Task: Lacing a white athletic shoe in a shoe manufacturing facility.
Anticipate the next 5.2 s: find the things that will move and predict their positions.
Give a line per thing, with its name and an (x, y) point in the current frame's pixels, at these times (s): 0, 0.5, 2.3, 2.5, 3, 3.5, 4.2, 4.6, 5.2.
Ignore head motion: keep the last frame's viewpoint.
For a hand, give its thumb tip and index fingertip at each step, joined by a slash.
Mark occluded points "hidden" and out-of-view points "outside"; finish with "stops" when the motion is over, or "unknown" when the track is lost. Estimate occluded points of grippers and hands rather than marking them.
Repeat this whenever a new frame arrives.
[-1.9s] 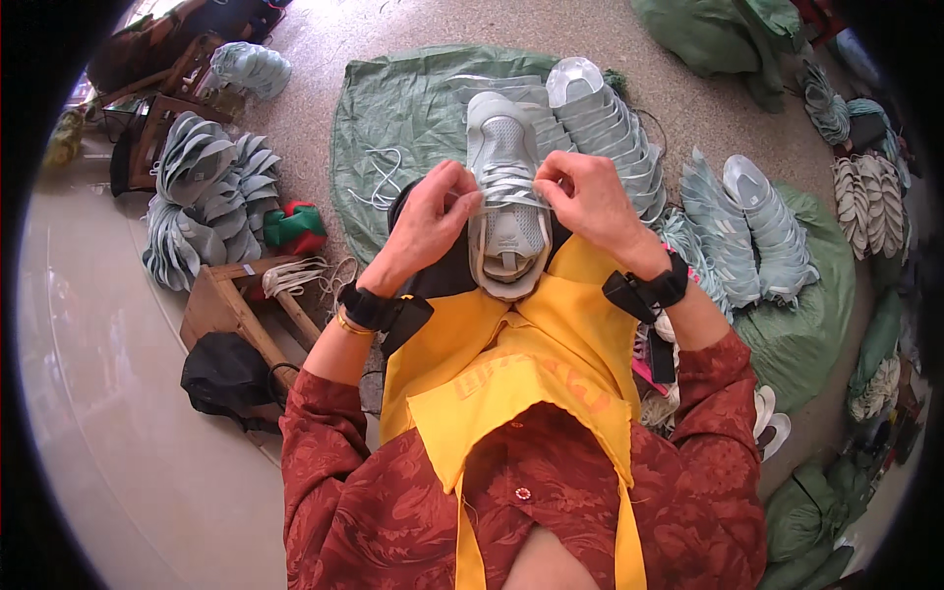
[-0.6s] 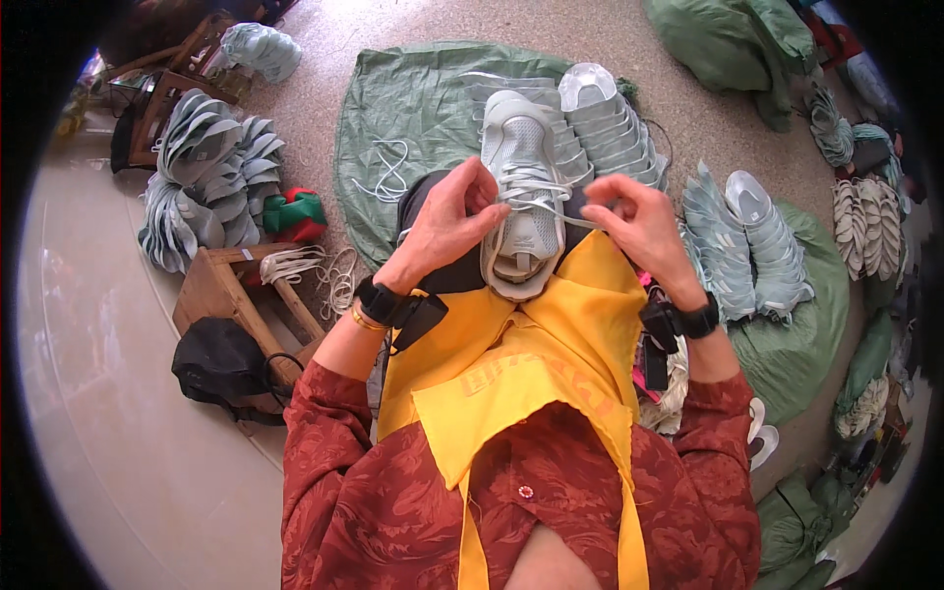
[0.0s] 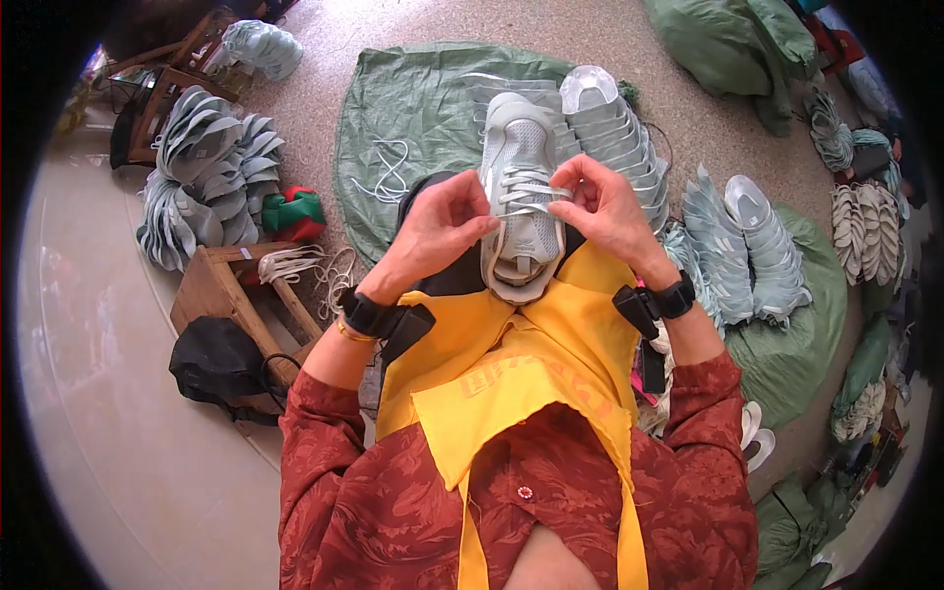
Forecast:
flat white shoelace: (524, 196) (524, 204) (512, 213) (517, 214) (558, 209) (575, 197) (526, 189) stops
left hand: (497, 223)/(481, 215) (456, 241)/(447, 237) (476, 240)/(466, 243) (470, 216)/(461, 225) (489, 199)/(482, 207) (503, 182)/(494, 185) (524, 215)/(514, 210) (514, 206)/(505, 191) (512, 193)/(504, 189)
right hand: (551, 206)/(557, 188) (569, 229)/(577, 225) (513, 173)/(515, 168) (555, 209)/(566, 216) (678, 192)/(686, 230) (694, 171)/(688, 212) (543, 221)/(537, 209) (549, 211)/(558, 207) (556, 206)/(558, 209)

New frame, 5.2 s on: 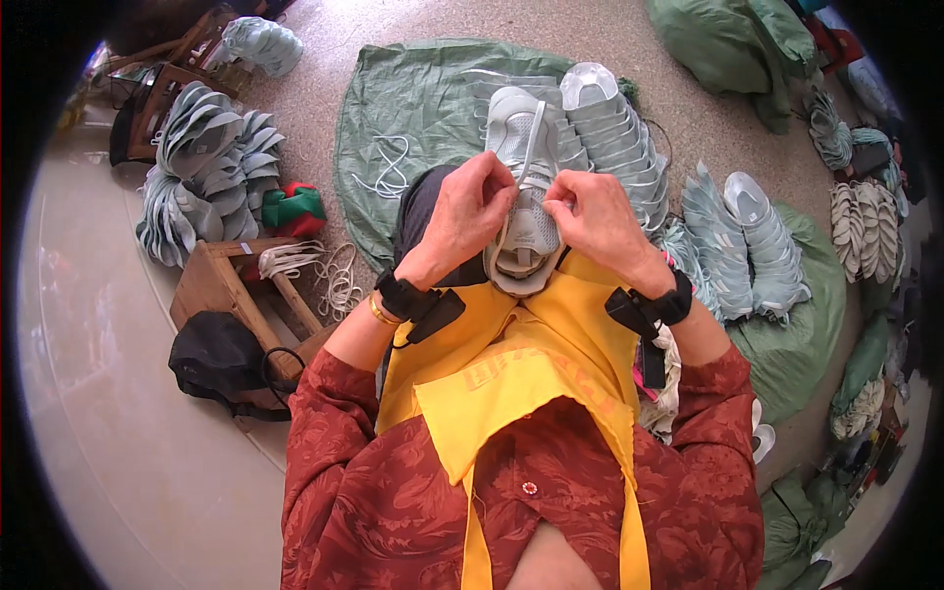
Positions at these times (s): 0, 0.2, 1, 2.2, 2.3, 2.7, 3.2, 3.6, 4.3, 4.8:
flat white shoelace: (525, 178) (524, 179) (522, 176) (477, 189) (475, 190) (499, 191) (524, 192) (556, 205) (504, 200) (514, 188)
left hand: (512, 186)/(504, 182) (512, 186)/(504, 182) (511, 187)/(503, 183) (191, 222)/(198, 202) (181, 240)/(185, 225) (373, 179)/(369, 173) (491, 218)/(475, 212) (554, 222)/(545, 204) (395, 141)/(379, 159) (525, 233)/(521, 222)
right hand: (556, 199)/(558, 202) (554, 198)/(555, 199) (533, 193)/(535, 200) (546, 181)/(538, 170) (541, 170)/(530, 157) (540, 173)/(547, 169) (574, 197)/(580, 200) (589, 205)/(587, 213) (599, 236)/(592, 233) (538, 227)/(545, 220)

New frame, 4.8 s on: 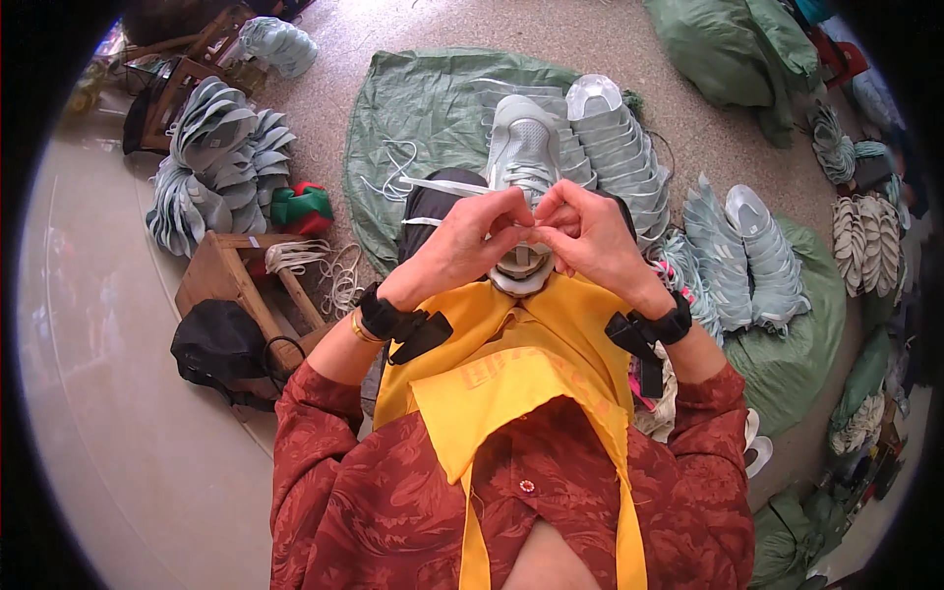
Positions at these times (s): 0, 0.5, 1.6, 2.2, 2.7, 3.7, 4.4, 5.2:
flat white shoelace: (516, 192) (520, 188) (527, 185) (534, 191) (562, 197) (528, 193) stops
left hand: (525, 234)/(522, 224) (503, 214)/(495, 212) (515, 200)/(515, 195) (508, 195)/(506, 192) (509, 187)/(503, 183) (467, 202)/(458, 198) (319, 222)/(311, 219) (232, 218)/(228, 216)
right hand: (538, 230)/(546, 223) (542, 257)/(532, 245) (548, 199)/(547, 194) (579, 197)/(578, 199) (787, 234)/(779, 222) (592, 209)/(592, 201) (731, 265)/(727, 256) (743, 268)/(740, 264)

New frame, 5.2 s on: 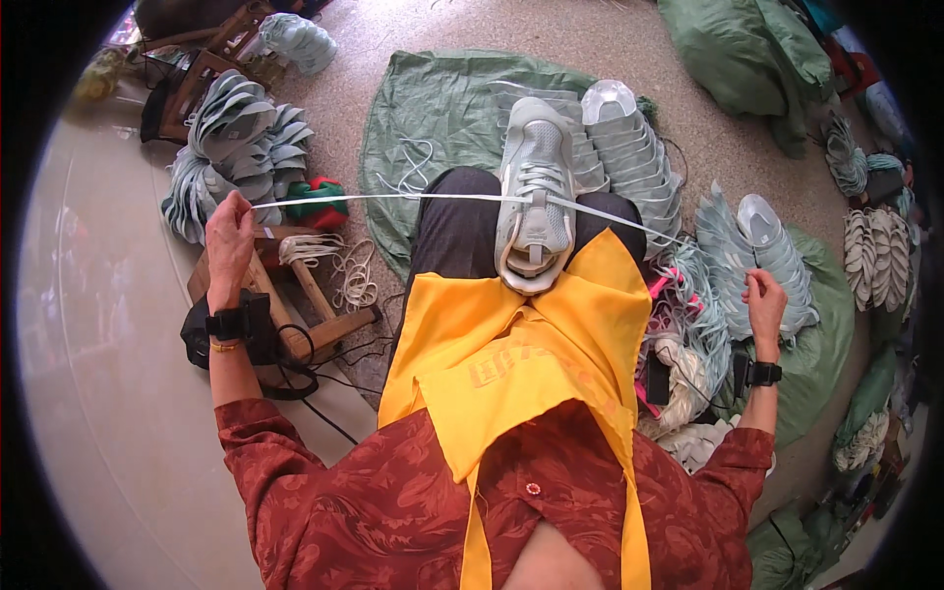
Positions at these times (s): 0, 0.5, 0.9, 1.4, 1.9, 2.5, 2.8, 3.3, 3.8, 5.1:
left hand: (248, 209)/(243, 208) (289, 134)/(282, 132) (406, 203)/(403, 206) (488, 222)/(478, 222) (492, 212)/(484, 214) (500, 204)/(494, 203) (503, 206)/(494, 204) (510, 204)/(498, 203) (517, 222)/(506, 206) (509, 217)/(503, 206)
right hand: (752, 276)/(749, 272) (702, 243)/(703, 252) (674, 211)/(666, 204) (586, 209)/(586, 204) (575, 212)/(579, 208) (587, 209)/(588, 210) (582, 208)/(584, 212) (578, 220)/(593, 207) (585, 222)/(584, 200) (521, 214)/(526, 207)

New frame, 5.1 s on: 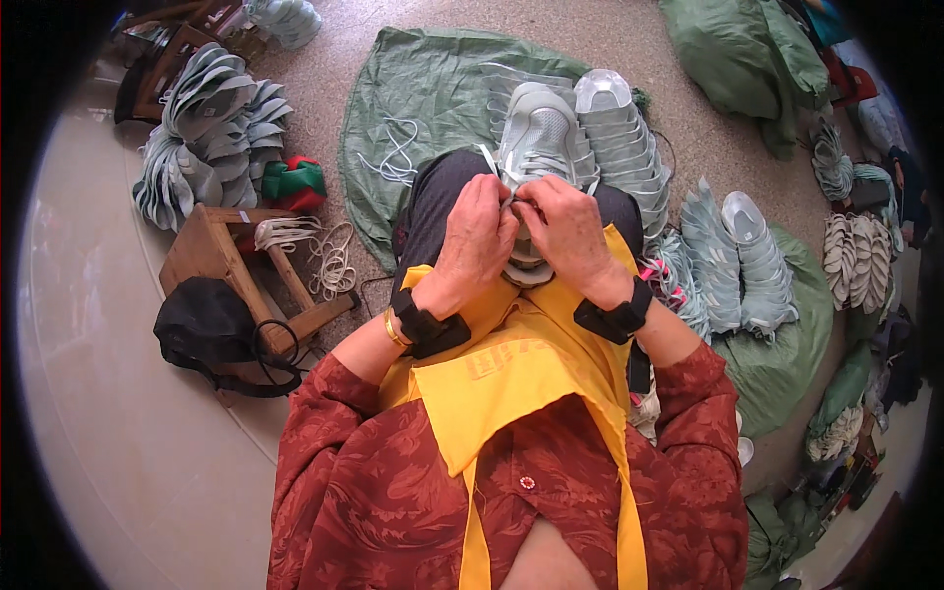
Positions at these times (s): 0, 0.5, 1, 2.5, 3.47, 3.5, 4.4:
flat white shoelace: (537, 168) (544, 197) (573, 197) (538, 199) stops
left hand: (508, 205)/(503, 194) (501, 203)/(496, 196) (547, 235)/(544, 213) (495, 209)/(488, 200) (483, 181)/(481, 176) (483, 181)/(481, 176) (496, 228)/(487, 224)
right hand: (520, 203)/(526, 196) (616, 269)/(626, 279) (698, 239)/(682, 249) (651, 267)/(651, 284) (640, 243)/(644, 235) (633, 234)/(639, 223) (584, 265)/(590, 256)

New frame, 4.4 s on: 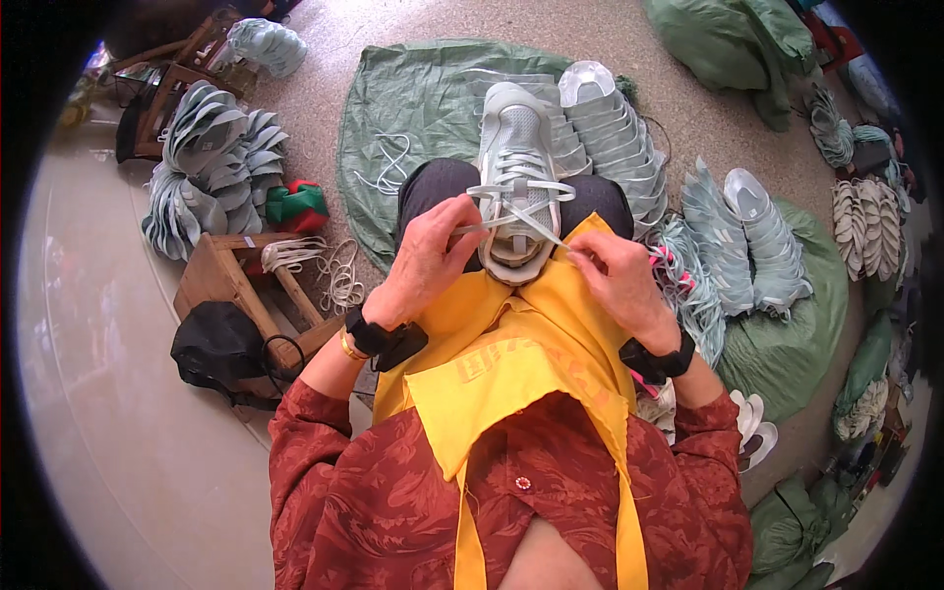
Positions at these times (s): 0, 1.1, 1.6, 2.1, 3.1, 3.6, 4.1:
left hand: (479, 229)/(469, 226) (358, 239)/(353, 234) (331, 246)/(326, 241) (354, 150)/(342, 152) (468, 223)/(467, 219) (473, 214)/(469, 211) (478, 210)/(470, 210)
right hand: (573, 256)/(579, 247) (677, 250)/(676, 245) (668, 254)/(669, 253) (663, 198)/(663, 207) (568, 210)/(572, 207) (562, 210)/(569, 206) (579, 219)/(587, 208)

